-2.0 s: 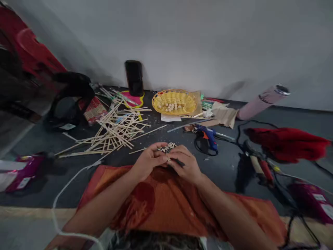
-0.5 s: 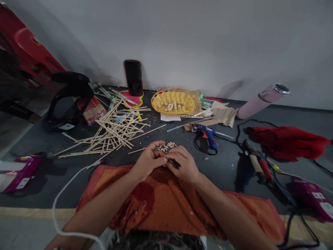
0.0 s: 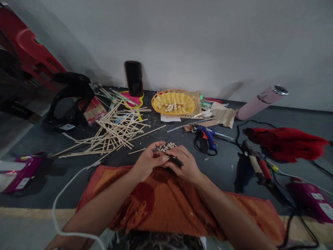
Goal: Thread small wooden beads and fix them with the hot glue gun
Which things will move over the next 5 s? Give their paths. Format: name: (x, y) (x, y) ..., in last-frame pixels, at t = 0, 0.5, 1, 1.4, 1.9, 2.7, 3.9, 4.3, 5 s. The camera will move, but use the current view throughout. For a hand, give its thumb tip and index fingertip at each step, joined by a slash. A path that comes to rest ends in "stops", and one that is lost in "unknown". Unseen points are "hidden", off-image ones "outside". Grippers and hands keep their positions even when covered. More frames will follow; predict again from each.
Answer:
left hand: (167, 158)/(165, 144) (168, 160)/(167, 147) (168, 160)/(168, 146) (168, 159)/(168, 146) (163, 154)/(166, 150) (166, 157)/(168, 150) (167, 163)/(170, 153) (167, 160)/(170, 151) (169, 162)/(169, 150)
right hand: (168, 163)/(167, 153) (169, 164)/(165, 155) (169, 163)/(164, 158) (169, 161)/(165, 155) (178, 153)/(172, 151) (171, 162)/(168, 154) (166, 168)/(166, 163) (169, 165)/(166, 159) (168, 165)/(166, 158)

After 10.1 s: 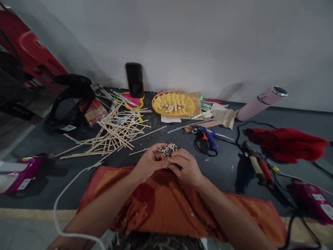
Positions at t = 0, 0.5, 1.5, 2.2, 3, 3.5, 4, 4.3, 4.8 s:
left hand: (170, 162)/(167, 147) (170, 165)/(168, 147) (169, 163)/(167, 147) (166, 156)/(168, 147) (168, 160)/(169, 147) (169, 162)/(168, 145) (169, 162)/(167, 145) (168, 161)/(167, 144) (165, 156)/(163, 145)
right hand: (170, 163)/(167, 162) (169, 163)/(167, 162) (170, 163)/(167, 161) (176, 157)/(171, 155) (171, 162)/(167, 158) (183, 151)/(181, 160) (168, 167)/(168, 158) (170, 164)/(167, 161) (173, 161)/(171, 157)

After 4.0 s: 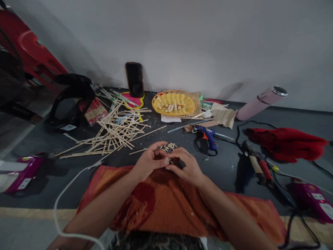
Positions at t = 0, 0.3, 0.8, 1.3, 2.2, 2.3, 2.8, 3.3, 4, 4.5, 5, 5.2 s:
glued wooden bead cluster: (169, 160) (168, 161) (170, 158) (183, 145) (177, 106) (175, 107) (175, 106) hidden hidden hidden hidden hidden
left hand: (169, 161)/(167, 145) (168, 161)/(167, 144) (165, 156)/(163, 145) (157, 148)/(156, 140) (152, 142)/(155, 140) (153, 143)/(156, 141) (154, 144)/(156, 142) (154, 143)/(155, 140) (155, 148)/(156, 141) (156, 158)/(160, 153) (164, 156)/(168, 151) (172, 176)/(177, 168)
right hand: (168, 167)/(168, 158) (170, 164)/(167, 161) (173, 161)/(172, 157) (183, 147)/(183, 145) (179, 108)/(177, 106) (177, 109)/(176, 107) (177, 107)/(175, 105) (185, 137)/(178, 135) (179, 155)/(170, 151) (170, 162)/(168, 159) (186, 153)/(181, 152) (183, 155)/(178, 154)

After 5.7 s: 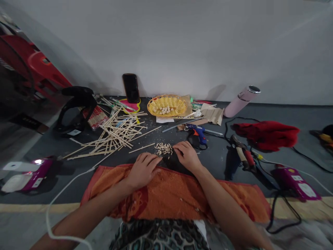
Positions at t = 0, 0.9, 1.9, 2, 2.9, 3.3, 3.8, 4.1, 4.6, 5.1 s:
blue hot glue gun: (198, 131) (198, 131) (201, 127) (209, 121) (178, 144) (177, 143) (177, 143) (177, 142) (195, 130) (195, 130)
small wooden bead: hidden (166, 153) (161, 149) (161, 148) (157, 143) stops
left hand: (159, 170)/(162, 159) (167, 155)/(169, 149) (162, 149)/(163, 150) (161, 149)/(162, 149) (156, 144)/(157, 142) stops
right hand: (177, 149)/(172, 148) (171, 154)/(168, 155) (208, 132)/(208, 130) (211, 132)/(211, 128) (181, 148)/(177, 151) (182, 149)/(179, 154) (181, 148)/(178, 153) (181, 149)/(177, 153) (195, 137)/(192, 135) (195, 135)/(195, 132)

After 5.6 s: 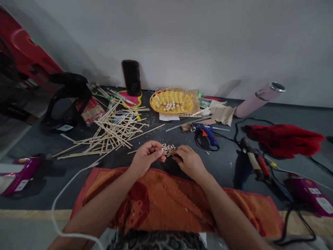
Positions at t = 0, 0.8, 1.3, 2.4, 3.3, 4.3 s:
small wooden bead: (162, 149) (168, 156) (168, 158) (167, 154) (165, 152) (168, 158)
small wooden bead: hidden hidden hidden hidden (176, 150) (171, 157)
left hand: (163, 151)/(161, 147) (168, 157)/(168, 155) (169, 158)/(169, 157) (167, 156)/(167, 154) (166, 154)/(165, 151) (168, 159)/(169, 156)
right hand: (176, 157)/(173, 155) (174, 155)/(172, 157) (172, 156)/(170, 158) (181, 151)/(176, 149) (179, 151)/(177, 150) (175, 158)/(171, 158)

